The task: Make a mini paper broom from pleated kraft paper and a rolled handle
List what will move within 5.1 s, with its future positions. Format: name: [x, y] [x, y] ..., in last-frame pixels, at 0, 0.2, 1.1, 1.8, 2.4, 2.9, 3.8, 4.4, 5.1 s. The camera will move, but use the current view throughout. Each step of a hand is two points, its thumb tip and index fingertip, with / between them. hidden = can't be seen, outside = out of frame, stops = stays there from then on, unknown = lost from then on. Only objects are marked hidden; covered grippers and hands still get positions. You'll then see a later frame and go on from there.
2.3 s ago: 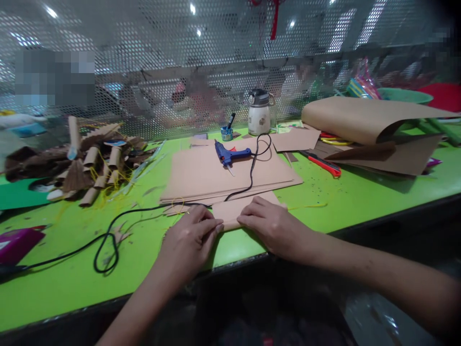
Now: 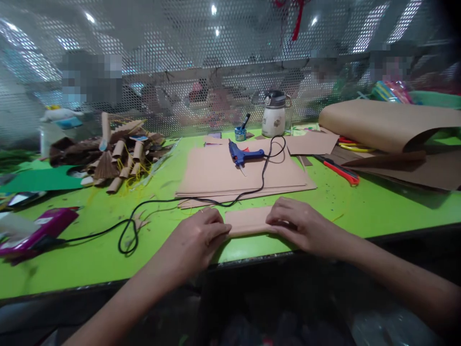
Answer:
rolled kraft paper broom: [234, 225] [234, 225] [236, 221] [240, 219] stops
left hand: [229, 234]/[232, 236] [229, 233]/[234, 235] [231, 231]/[239, 227] [232, 230]/[240, 219] [234, 224]/[236, 220] [231, 224]/[238, 220] [235, 220]/[240, 219] stops
right hand: [271, 228]/[271, 229] [271, 228]/[269, 231] [269, 219]/[268, 222] [287, 212]/[285, 215] [284, 209]/[287, 209] [301, 216]/[288, 211] [294, 212]/[286, 212] [291, 208]/[284, 209] [280, 214]/[277, 214]

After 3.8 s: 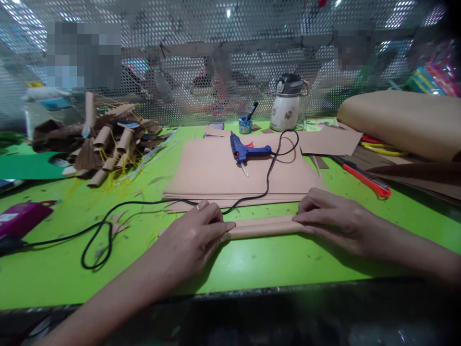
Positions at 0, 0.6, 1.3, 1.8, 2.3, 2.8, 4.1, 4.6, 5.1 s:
rolled kraft paper broom: [238, 230] [237, 229] [234, 230] [223, 237] [223, 229] [196, 238] [210, 218] [206, 217] [197, 229]
left hand: [229, 236]/[236, 233] [227, 236]/[232, 231] [229, 236]/[232, 232] [187, 251]/[200, 211] [251, 251]/[261, 243] [242, 254]/[238, 232] [225, 224]/[232, 231] [213, 253]/[235, 267] [205, 251]/[224, 265]
right hand: [306, 231]/[295, 229] [302, 226]/[292, 224] [287, 232]/[283, 231] [288, 234]/[283, 239] [288, 247]/[276, 248] [294, 282]/[265, 271] [277, 337]/[274, 282] outside/[260, 332] unknown

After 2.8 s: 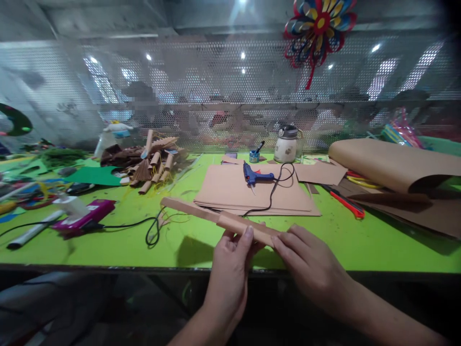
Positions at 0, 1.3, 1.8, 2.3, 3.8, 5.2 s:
rolled kraft paper broom: [228, 222] [237, 209] [236, 207] [231, 213] [214, 205] [218, 204]
left hand: [256, 227]/[252, 221] [246, 211]/[249, 219] [241, 222]/[252, 233] [236, 223]/[245, 236] [222, 206]/[224, 210] [226, 210]/[230, 213]
right hand: [286, 255]/[268, 246] [274, 282]/[273, 248] [265, 302]/[264, 274] unknown

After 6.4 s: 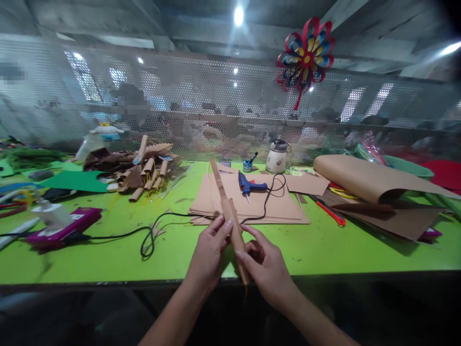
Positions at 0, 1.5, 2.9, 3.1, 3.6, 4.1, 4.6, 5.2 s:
rolled kraft paper broom: [230, 212] [225, 194] [232, 197] stops
blue hot glue gun: [246, 185] [246, 185] [269, 189] stops
left hand: [237, 222]/[237, 218] [232, 200]/[231, 200] [237, 207]/[241, 208] [239, 208]/[242, 211] [239, 208]/[241, 213] [239, 208]/[240, 214] [238, 207]/[241, 211] [238, 206]/[239, 209]
right hand: [237, 252]/[238, 228] [265, 192]/[262, 194] [273, 197]/[272, 211] [273, 197]/[274, 212] [272, 197]/[274, 214] [271, 197]/[273, 214] [272, 193]/[274, 211] [272, 194]/[271, 209]

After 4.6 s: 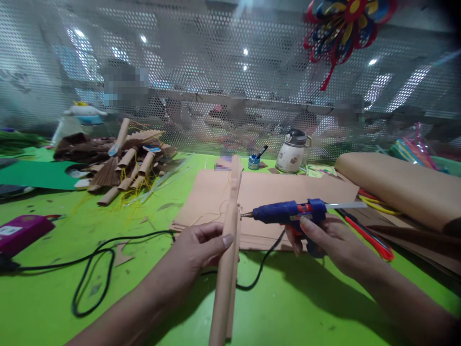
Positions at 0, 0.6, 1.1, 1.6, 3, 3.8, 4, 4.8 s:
blue hot glue gun: [290, 212] [287, 211] [289, 213] [291, 209] [288, 219] [288, 221] [286, 225] [285, 230]
left hand: [239, 238]/[242, 242] [237, 237]/[239, 239] [234, 237]/[234, 235] [235, 240]/[239, 235] [234, 236]/[239, 232] [236, 238]/[241, 234] [231, 235]/[232, 229] [231, 233]/[232, 232]
right hand: [295, 221]/[295, 246] [293, 219]/[288, 239] [296, 223]/[291, 245] [295, 220]/[295, 242] [292, 234]/[288, 241] [292, 236]/[287, 241] [291, 243]/[286, 250] [291, 245]/[293, 260]

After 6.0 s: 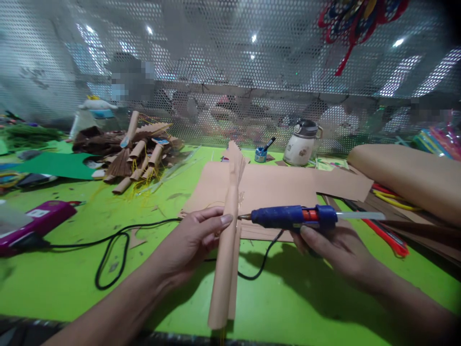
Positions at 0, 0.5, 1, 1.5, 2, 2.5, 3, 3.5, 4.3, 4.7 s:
blue hot glue gun: [294, 217] [299, 209] [297, 216] [296, 210] [292, 230] [300, 209] [299, 216] [297, 226] [292, 224] [292, 246]
left hand: [237, 220]/[234, 221] [237, 223]/[234, 222] [235, 220]/[233, 222] [237, 222]/[228, 229] [234, 221]/[231, 224] [238, 224]/[232, 226] [237, 221]/[232, 226] [236, 221]/[229, 226] [235, 221]/[231, 226] [230, 215]/[228, 216]
right hand: [299, 232]/[299, 250] [302, 222]/[302, 245] [302, 232]/[303, 249] [298, 224]/[300, 244] [298, 247]/[300, 260] [303, 225]/[302, 244] [303, 229]/[302, 246] [303, 240]/[298, 251] [299, 238]/[298, 252] [300, 262]/[293, 271]

